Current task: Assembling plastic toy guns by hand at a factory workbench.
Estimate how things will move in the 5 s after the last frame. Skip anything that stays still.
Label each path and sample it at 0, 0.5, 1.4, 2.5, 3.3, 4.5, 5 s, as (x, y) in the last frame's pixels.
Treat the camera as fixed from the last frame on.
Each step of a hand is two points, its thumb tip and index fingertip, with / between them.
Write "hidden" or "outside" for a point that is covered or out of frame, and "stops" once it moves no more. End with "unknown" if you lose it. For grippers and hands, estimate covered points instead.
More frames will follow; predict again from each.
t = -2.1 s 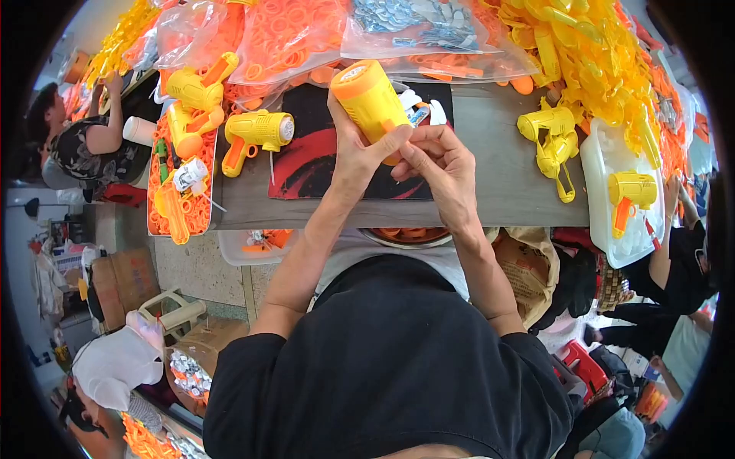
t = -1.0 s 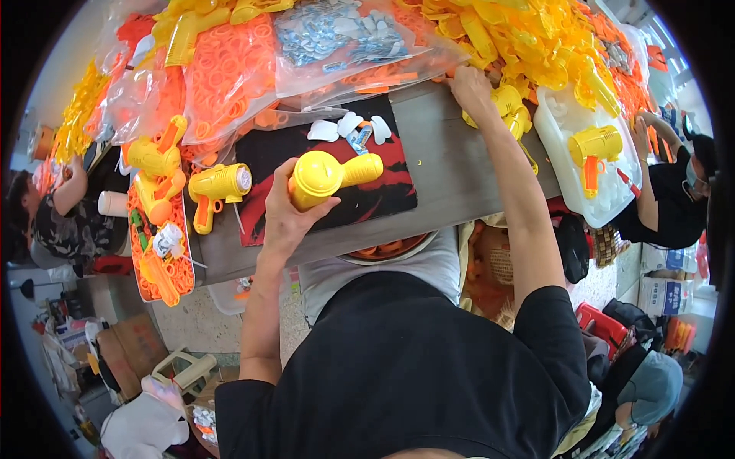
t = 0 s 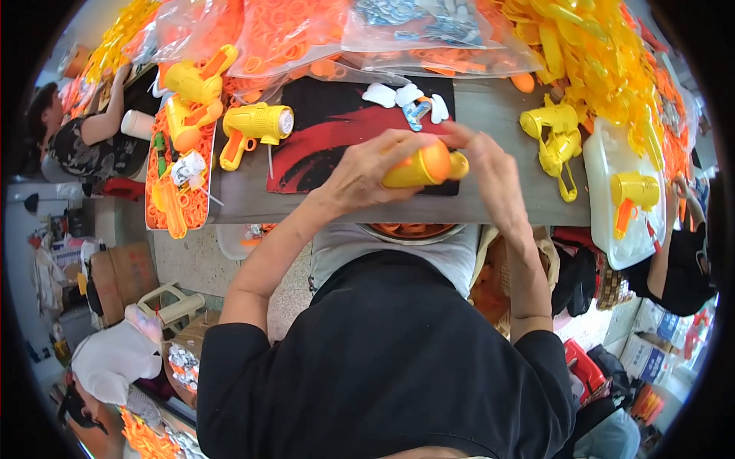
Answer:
yellow toy gun: (416, 166) (425, 185) (311, 184) (281, 155) (354, 146) (286, 195) (280, 178)
orange domed end cap: (435, 162) (376, 174) (281, 200) hidden (313, 144) hidden hidden
orange grip end cap: hidden hidden hidden (331, 90) (428, 135) (354, 173) (354, 178)
left hand: (413, 182)/(428, 133) (422, 202)/(438, 161) (325, 206)/(279, 162) (303, 171)/(244, 138) (368, 168)/(332, 101) (274, 178)/(256, 166) (282, 171)/(246, 139)
right hand: (472, 136)/(445, 129) (414, 140)/(412, 143) (340, 53)/(346, 49) (331, 88)/(320, 87) (427, 130)/(413, 112) (322, 61)/(326, 60) (342, 108)/(346, 98)

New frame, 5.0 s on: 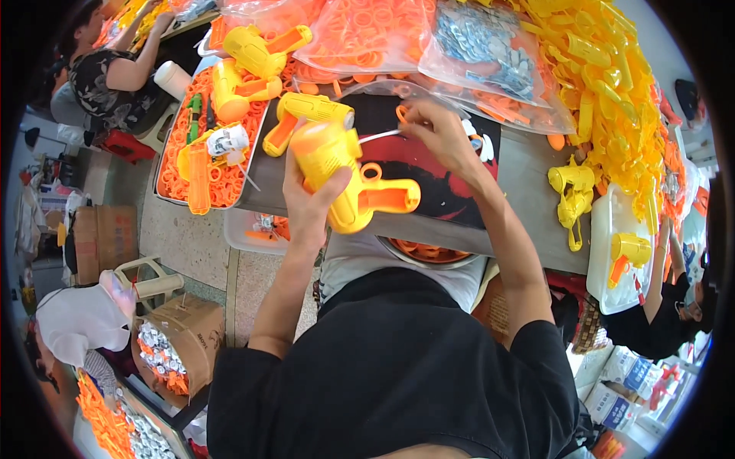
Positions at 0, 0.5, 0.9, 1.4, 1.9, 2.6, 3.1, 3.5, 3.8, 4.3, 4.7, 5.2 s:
yellow toy gun: (340, 178) (421, 155) (449, 165) (452, 162) (439, 178) (436, 176) (447, 176) (452, 180) (450, 174) (454, 177) (425, 171) (437, 171)
orange grip end cap: (415, 196) (446, 208) (477, 225) (458, 235) (394, 230) (397, 228) (406, 226) (418, 232) (435, 228) (425, 230) (392, 228) (404, 224)
small orange ring: (403, 114) (461, 165) (463, 158) hidden hidden (450, 196) (460, 198) (470, 201) (473, 200) (478, 199) (445, 192) (458, 192)
orange oblong trim frame: hidden hidden hidden hidden hidden hidden hidden (520, 132) (454, 173) (449, 174) (414, 169) (430, 167)
left hand: (348, 172)/(309, 128) (435, 167)/(420, 111) (457, 167)/(447, 118) (472, 165)/(446, 116) (451, 206)/(470, 152) (429, 194)/(432, 151) (437, 194)/(444, 153) (435, 191)/(439, 152) (449, 184)/(449, 153) (435, 169)/(438, 156) (397, 169)/(400, 153) (416, 160)/(417, 141)
right hand: (403, 125)/(409, 117) (467, 171)/(475, 158) (473, 157)/(473, 161) (476, 165)/(465, 145) (495, 127)/(494, 122) (490, 98)/(489, 83) (511, 122)/(511, 118) (523, 140)/(523, 136) (467, 169)/(465, 166) (491, 157)/(494, 150) (479, 152)/(491, 145) (498, 152)/(497, 152)

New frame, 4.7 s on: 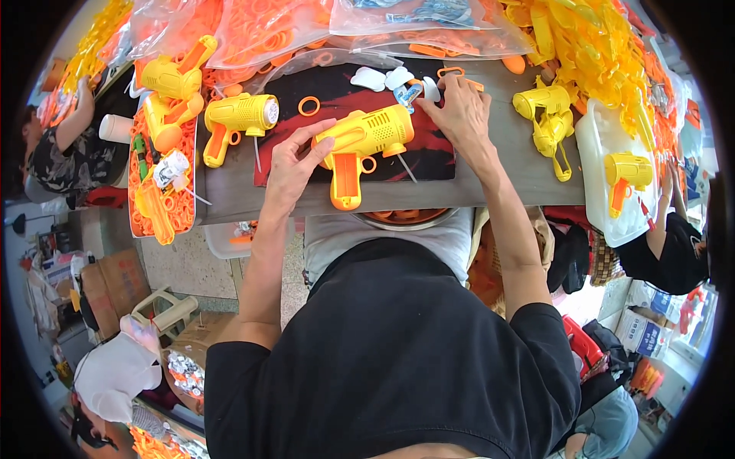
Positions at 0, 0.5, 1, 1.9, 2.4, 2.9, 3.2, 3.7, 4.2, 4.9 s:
yellow toy gun: (365, 135) (377, 131) (379, 129) (379, 129) (379, 129) (376, 133) (374, 133) (372, 132) stops
small orange ring: (394, 150) (407, 147) (408, 147) (408, 147) (408, 147) (410, 149) (407, 148) hidden hidden hidden
orange oblong trim frame: (348, 138) (364, 131) (363, 129) (363, 129) (363, 129) (367, 129) (363, 131) (368, 128) (369, 130) (363, 132)
blue and white label plate: hidden hidden hidden (430, 56) (428, 64) (414, 116) (388, 123) (372, 127) (370, 130) (364, 132)
left hand: (333, 143)/(334, 125) (350, 127)/(347, 107) (421, 84)/(408, 78) (417, 57)/(412, 59) (418, 64)/(432, 63) (357, 141)/(355, 123) (355, 140)/(355, 122) (360, 140)/(359, 124) (362, 144)/(361, 122) (353, 150)/(362, 134)
right hand: (425, 97)/(438, 87) (448, 92)/(448, 92) (439, 97)/(440, 87) (452, 69)/(460, 65) (442, 64)/(429, 64) (430, 115)/(438, 119) (406, 122)/(415, 119) (388, 125)/(400, 122) (391, 149)/(365, 137) (406, 138)/(384, 120)

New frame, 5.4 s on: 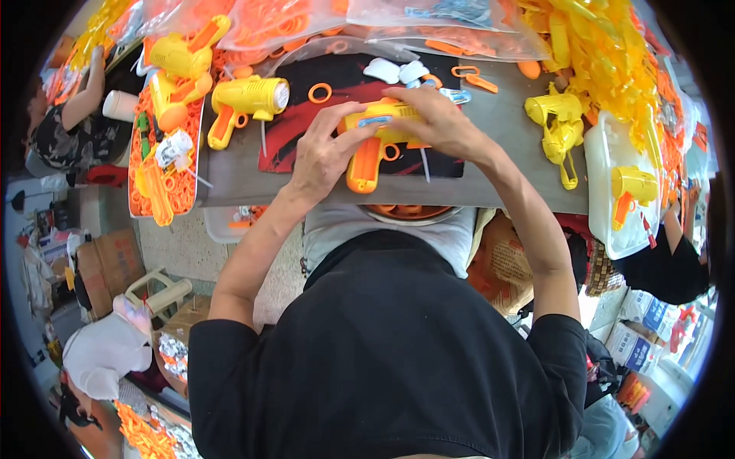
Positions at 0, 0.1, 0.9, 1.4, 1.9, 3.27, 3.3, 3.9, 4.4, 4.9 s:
orange grip end cap: (361, 187) (355, 188) (424, 175) stops
orange oblong trim frame: (465, 71) (465, 71) (480, 55) (377, 117) (390, 117) (387, 115) (388, 115) stops
blue and white label plate: (412, 71) (412, 71) (412, 71) (412, 71) (412, 71) (432, 110) (434, 109) (395, 115) stops
left hand: (360, 138)/(376, 125) (346, 130)/(356, 112) (380, 135)/(380, 93) (358, 98)/(368, 93) (378, 122)/(370, 99) (383, 123)/(376, 105) (379, 126)/(373, 107) stops
right hand: (389, 130)/(387, 94) (388, 143)/(383, 94) (483, 58)/(477, 46) (382, 111)/(387, 106) (444, 73)/(449, 69) (447, 110)/(453, 117) (449, 111)/(456, 118) (411, 113)/(425, 118) (414, 115)/(422, 106) (413, 135)/(391, 121)

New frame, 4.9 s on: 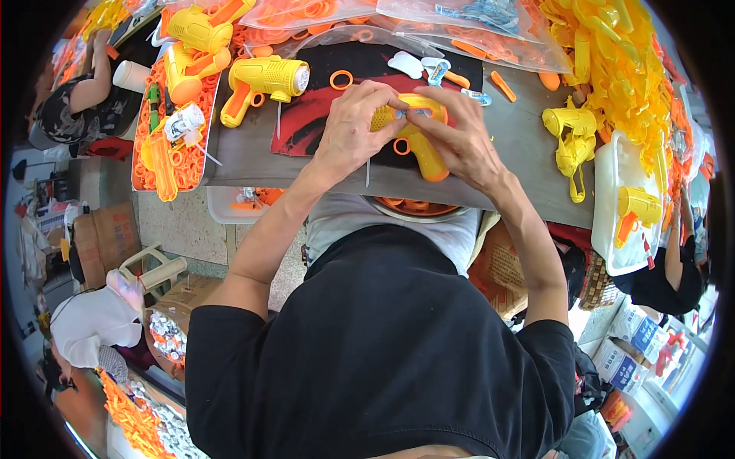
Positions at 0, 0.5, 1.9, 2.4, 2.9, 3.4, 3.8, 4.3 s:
yellow toy gun: (265, 78) (265, 78) (275, 81) (309, 125) (321, 118) (322, 126) (324, 127) (310, 128)
left hand: (401, 124)/(397, 107) (399, 130)/(396, 113) (261, 97)/(277, 50) (280, 110)/(291, 100) (306, 100)/(312, 84) (320, 117)/(315, 91) (323, 118)/(315, 91) (303, 116)/(301, 95)
right hand: (431, 135)/(412, 119) (418, 110)/(417, 95) (542, 150)/(540, 149) (496, 148)/(492, 145) (449, 208)/(451, 191) (423, 187)/(425, 174) (429, 187)/(433, 171) (455, 234)/(462, 218)

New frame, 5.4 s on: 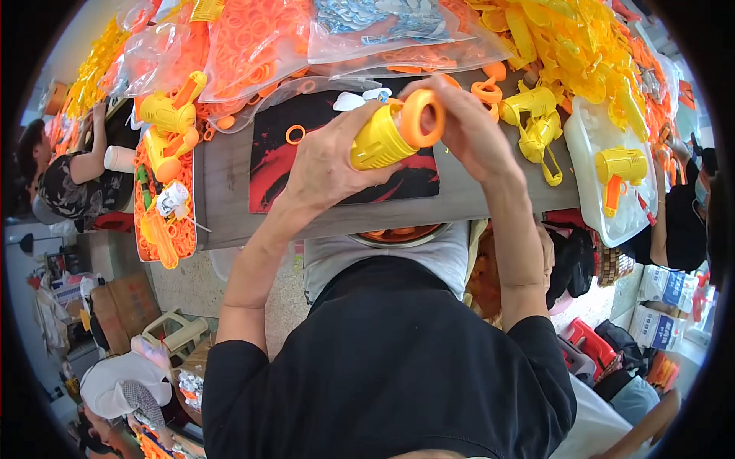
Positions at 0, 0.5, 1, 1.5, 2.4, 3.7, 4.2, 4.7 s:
yellow toy gun: (382, 138) (390, 133) (388, 136) (387, 129) (348, 144) (348, 119) (364, 158) (368, 155)
large orange muzzle ring: (423, 118) (413, 119) (416, 129) (414, 120) (363, 117) (314, 86) (312, 131) hidden
left hand: (393, 167)/(379, 106) (394, 163)/(398, 91) (400, 169)/(390, 75) (397, 162)/(391, 72) (364, 167)/(351, 97) (365, 126)/(337, 90) (350, 170)/(370, 128) (372, 179)/(349, 136)
right hand: (446, 74)/(410, 87) (415, 89)/(413, 100) (432, 157)/(406, 103) (429, 148)/(405, 93) (432, 100)/(428, 105) (362, 153)/(371, 107) (383, 172)/(373, 134) (491, 86)/(503, 69)

